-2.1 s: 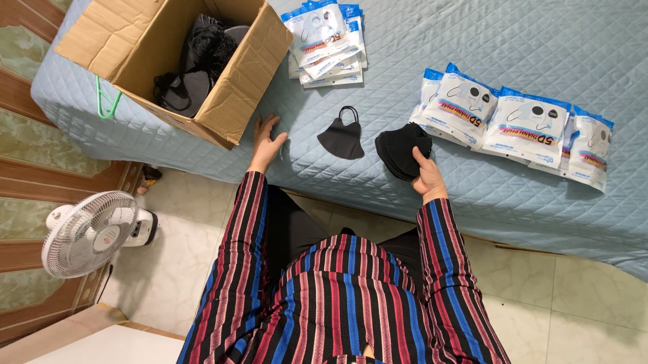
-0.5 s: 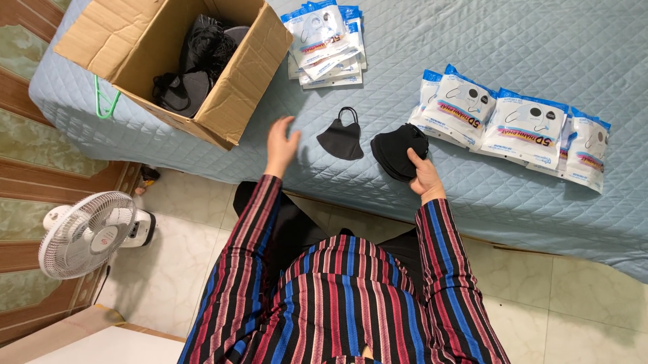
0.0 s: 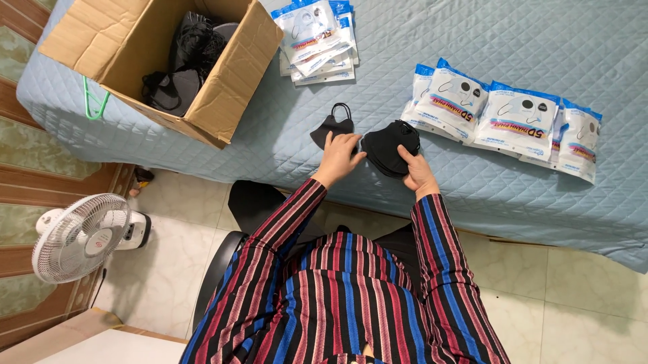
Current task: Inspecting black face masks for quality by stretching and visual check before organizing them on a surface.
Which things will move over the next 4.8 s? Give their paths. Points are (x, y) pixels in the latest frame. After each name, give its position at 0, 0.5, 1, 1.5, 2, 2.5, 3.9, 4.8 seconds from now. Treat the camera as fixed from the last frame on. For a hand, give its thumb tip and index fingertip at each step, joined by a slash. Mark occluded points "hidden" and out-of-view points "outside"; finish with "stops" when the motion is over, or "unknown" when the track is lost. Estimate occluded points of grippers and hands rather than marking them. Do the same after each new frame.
black face mask: hidden hidden hidden (383, 138) (370, 134) (339, 119) (337, 131) (337, 131)
left hand: (367, 153)/(361, 135) (370, 153)/(369, 129) (373, 154)/(371, 132) (368, 148)/(368, 144) (352, 138)/(357, 126) (319, 119)/(322, 108) (336, 154)/(326, 121) (338, 154)/(327, 122)

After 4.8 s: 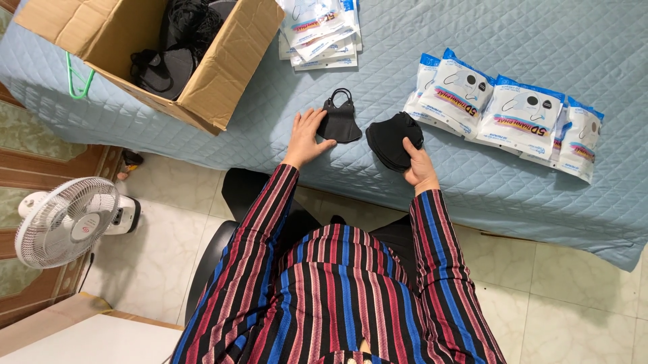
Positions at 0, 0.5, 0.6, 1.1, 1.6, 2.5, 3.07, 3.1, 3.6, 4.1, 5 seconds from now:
black face mask: hidden hidden hidden hidden hidden hidden hidden hidden (377, 130) (337, 117) (337, 122)
left hand: (337, 144)/(327, 110) (338, 144)/(327, 111) (338, 144)/(327, 111) (338, 144)/(328, 114) (338, 143)/(328, 114) (361, 137)/(357, 112) (375, 145)/(371, 126) (374, 145)/(372, 128) (356, 130)/(356, 124) (320, 122)/(319, 109) (317, 120)/(312, 107)

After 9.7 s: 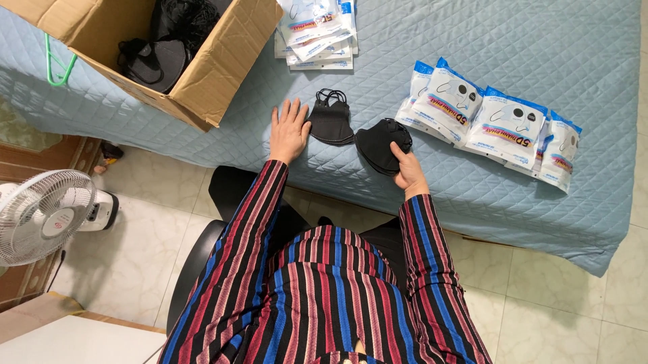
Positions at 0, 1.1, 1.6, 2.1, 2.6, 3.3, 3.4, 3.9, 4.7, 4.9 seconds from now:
black face mask: hidden hidden hidden hidden hidden (384, 139) (378, 133) (336, 116) stops

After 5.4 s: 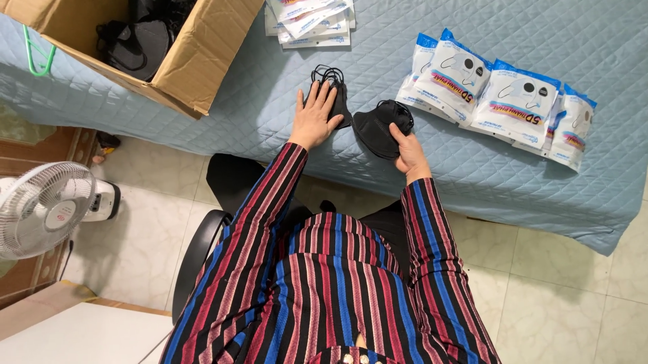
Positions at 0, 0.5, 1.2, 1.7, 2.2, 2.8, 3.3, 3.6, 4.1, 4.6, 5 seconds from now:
black face mask: hidden hidden hidden (386, 130) (385, 122) (335, 97) (327, 107) stops
left hand: (344, 116)/(336, 88) (340, 108)/(336, 88) (367, 129)/(364, 112) (365, 127)/(367, 115) (357, 119)/(354, 117) (312, 95)/(312, 84) (305, 105)/(307, 93) (307, 106)/(306, 91) (328, 106)/(324, 99) (330, 103)/(324, 101) (345, 80)/(338, 60)

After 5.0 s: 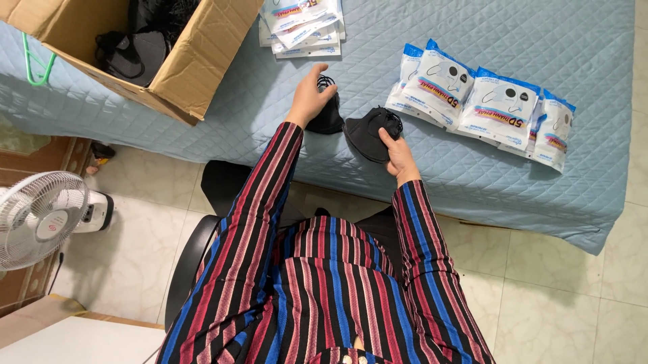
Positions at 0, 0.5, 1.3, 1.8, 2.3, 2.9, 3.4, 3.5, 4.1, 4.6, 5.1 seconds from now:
black face mask: hidden hidden (362, 123) (322, 107) (320, 111) (317, 106) (317, 106) (317, 106) (317, 106) hidden hidden
black face mask: hidden hidden hidden hidden hidden hidden hidden hidden (356, 115) (317, 106) (318, 109)
left hand: (335, 85)/(328, 66) (351, 121)/(349, 107) (344, 123)/(344, 117) (301, 105)/(300, 99) (301, 112)/(300, 106) (291, 105)/(284, 101) (354, 132)/(348, 116) (353, 134)/(347, 118) (337, 106)/(338, 100) (297, 105)/(295, 101) (297, 109)/(295, 104)
right hand: (381, 129)/(376, 124) (382, 125)/(379, 122) (378, 127)/(377, 122) (379, 128)/(379, 123) (378, 128)/(380, 122) (378, 130)/(376, 123) (377, 130)/(375, 123) (377, 130)/(375, 124) (384, 135)/(387, 144) (385, 140)/(381, 138) (386, 141)/(382, 140)

